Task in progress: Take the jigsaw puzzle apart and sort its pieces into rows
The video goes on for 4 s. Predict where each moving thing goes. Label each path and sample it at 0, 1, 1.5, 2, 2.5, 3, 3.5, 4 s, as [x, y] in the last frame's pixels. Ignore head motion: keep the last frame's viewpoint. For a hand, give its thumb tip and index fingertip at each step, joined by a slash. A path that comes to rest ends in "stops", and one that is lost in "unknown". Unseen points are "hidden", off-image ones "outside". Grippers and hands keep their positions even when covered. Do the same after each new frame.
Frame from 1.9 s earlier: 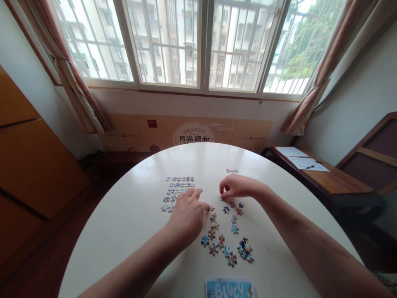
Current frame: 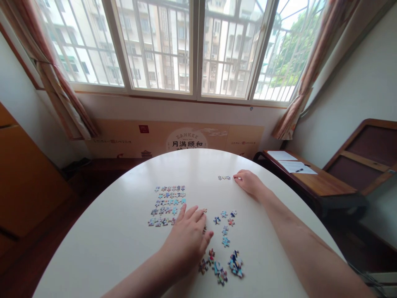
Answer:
right hand: [236, 178]/[233, 178] [230, 177]/[228, 177] [237, 175]/[235, 175] [236, 178]/[232, 178] [236, 178]/[231, 178] [237, 173]/[234, 174] [212, 202]/[210, 204] [211, 208]/[209, 210]

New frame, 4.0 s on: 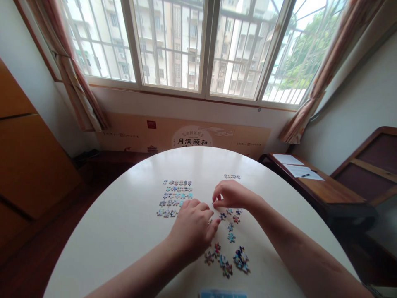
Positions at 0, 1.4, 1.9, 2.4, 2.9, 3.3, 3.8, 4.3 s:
pinkish puzzle piece: [213, 204] [228, 182] stops
right hand: [217, 204]/[215, 205] [230, 182]/[226, 183] [230, 182]/[226, 183] [230, 182]/[226, 182] [230, 182]/[226, 183] [230, 182]/[226, 183] [244, 174]/[242, 174] [240, 177]/[238, 177]

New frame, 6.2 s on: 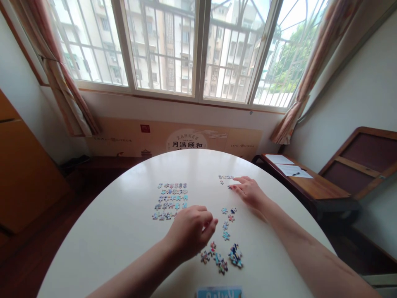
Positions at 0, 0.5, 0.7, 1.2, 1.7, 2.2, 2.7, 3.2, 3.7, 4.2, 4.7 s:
light blue puzzle piece: [225, 211] [225, 211] [225, 211] [225, 211] [225, 211] [225, 211] [225, 211] [225, 211] [225, 210] [234, 194] [233, 186]
right hand: [233, 186]/[230, 190] [233, 184]/[228, 182] [233, 184]/[228, 182] unknown

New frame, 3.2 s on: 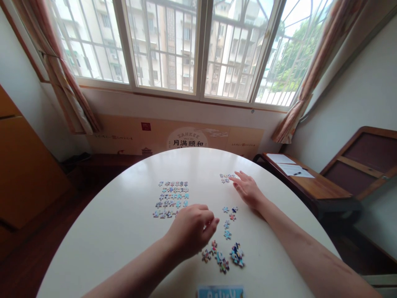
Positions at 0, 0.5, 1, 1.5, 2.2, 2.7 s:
light blue puzzle piece: [226, 209] [227, 209] [235, 193] [234, 185] [232, 181] [232, 181]
right hand: [234, 183]/[230, 180] [229, 211]/[226, 211] [236, 193]/[232, 196] [237, 186]/[232, 188] [235, 184]/[232, 183] [235, 183]/[231, 181]

